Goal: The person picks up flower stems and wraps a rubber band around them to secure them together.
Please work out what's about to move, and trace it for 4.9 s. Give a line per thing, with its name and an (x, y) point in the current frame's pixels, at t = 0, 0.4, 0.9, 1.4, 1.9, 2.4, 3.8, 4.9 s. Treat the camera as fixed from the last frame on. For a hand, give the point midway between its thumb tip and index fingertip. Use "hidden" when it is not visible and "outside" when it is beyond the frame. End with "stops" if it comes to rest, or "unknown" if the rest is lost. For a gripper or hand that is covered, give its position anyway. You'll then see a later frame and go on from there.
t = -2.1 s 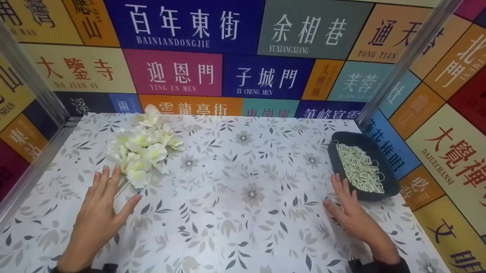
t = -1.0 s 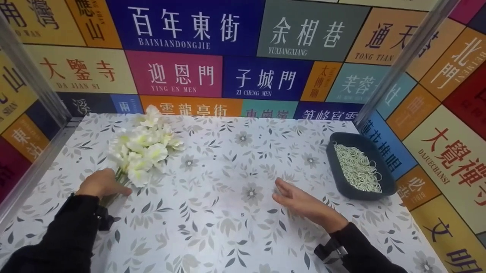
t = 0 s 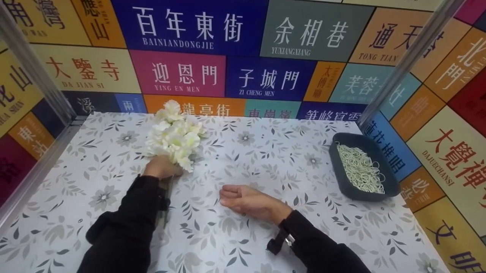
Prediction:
bunch of white flowers: (173, 148) (186, 148) (200, 141) (198, 137) (188, 130) (177, 137) (168, 159) (158, 161)
left hand: (182, 168) (200, 169) (218, 154) (217, 148) (219, 149) (216, 147) (205, 156) (193, 155)
right hand: (227, 190) (219, 191) (215, 192) (217, 194) (225, 193) (237, 183) (255, 186) (301, 166)

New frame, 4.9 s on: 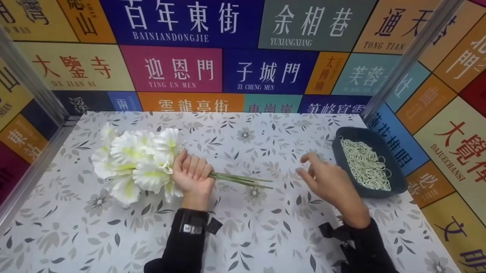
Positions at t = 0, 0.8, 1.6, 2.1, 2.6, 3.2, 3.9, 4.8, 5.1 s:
bunch of white flowers: (152, 165) (149, 165) (149, 166) (149, 165) (148, 166) (148, 165) (156, 164) (168, 164) (162, 163)
white rubber band: hidden hidden hidden (366, 175) (372, 162) (349, 174) (287, 191) (273, 196) (275, 195)
left hand: (190, 156) (187, 155) (189, 155) (189, 155) (189, 156) (190, 155) (198, 155) (208, 157) (205, 156)
right hand: (304, 165) (365, 163) (358, 168) (354, 167) (362, 152) (335, 165) (293, 189) (282, 195) (284, 195)

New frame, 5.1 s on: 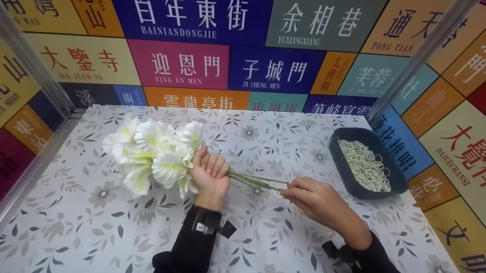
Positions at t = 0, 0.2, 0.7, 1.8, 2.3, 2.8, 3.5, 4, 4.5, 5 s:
bunch of white flowers: (167, 158) (172, 159) (172, 158) (194, 156) (203, 156) (211, 155) (181, 160) (172, 159) (183, 155) (206, 148)
white rubber band: (279, 193) (276, 195) (277, 195) (272, 198) (276, 197) (277, 193) (254, 193) (248, 200) (265, 193) (280, 195)
left hand: (210, 152) (213, 153) (214, 154) (233, 159) (240, 162) (246, 163) (218, 157) (210, 155) (223, 157) (243, 164)
right hand: (287, 193) (284, 195) (285, 194) (278, 191) (283, 184) (279, 177) (254, 203) (251, 213) (276, 193) (292, 171)

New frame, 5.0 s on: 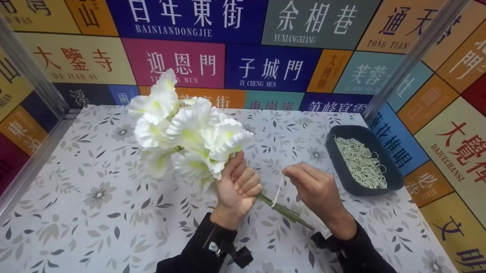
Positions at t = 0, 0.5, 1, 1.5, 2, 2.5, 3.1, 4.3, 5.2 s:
bunch of white flowers: (202, 147) (207, 154) (187, 158) (171, 160) (167, 159) (163, 157) (165, 154) (164, 155) (174, 153)
white rubber band: (277, 193) (279, 197) (267, 198) (253, 195) (251, 195) (253, 193) (260, 189) (261, 187) (261, 191)
left hand: (240, 163) (245, 168) (227, 162) (213, 158) (210, 157) (211, 158) stops
right hand: (289, 169) (281, 171) (254, 193) (246, 211) (247, 214) (258, 207) (278, 191) (289, 184) (280, 185)

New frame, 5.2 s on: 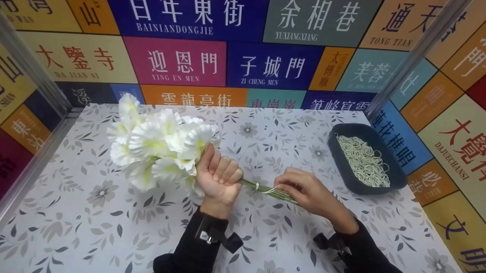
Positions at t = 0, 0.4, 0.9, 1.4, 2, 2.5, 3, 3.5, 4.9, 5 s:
bunch of white flowers: (175, 152) (184, 147) (191, 148) (191, 148) (184, 146) (186, 147) (191, 148) (192, 145) (224, 111) (226, 109)
white rubber band: (263, 190) (264, 194) (266, 197) (265, 196) (262, 193) (260, 193) (258, 193) (257, 194) (269, 181) (271, 180)
left hand: (215, 155) (221, 156) (228, 158) (226, 157) (223, 156) (224, 155) (225, 154) (227, 154) (258, 139) (260, 140)
right hand: (281, 184) (281, 191) (275, 192) (277, 190) (271, 182) (263, 195) (265, 199) (264, 201) (272, 187) (273, 186)

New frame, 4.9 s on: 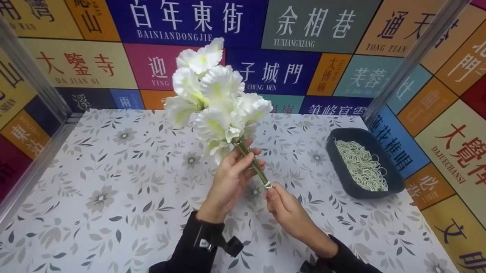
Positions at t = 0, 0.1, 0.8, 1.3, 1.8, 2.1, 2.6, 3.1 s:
bunch of white flowers: (223, 116) (225, 114) (256, 106) (259, 127) (260, 145) (260, 151) (260, 155) hidden
white rubber band: (268, 185) (270, 184) (270, 184) (265, 189) (263, 196) (262, 200) (263, 203) hidden
left hand: (257, 144) (259, 145) (267, 153) (264, 160) (265, 168) (264, 172) (264, 173) unknown
right hand: (271, 191) (272, 191) (271, 192) (265, 195) (264, 201) (265, 205) (266, 210) unknown

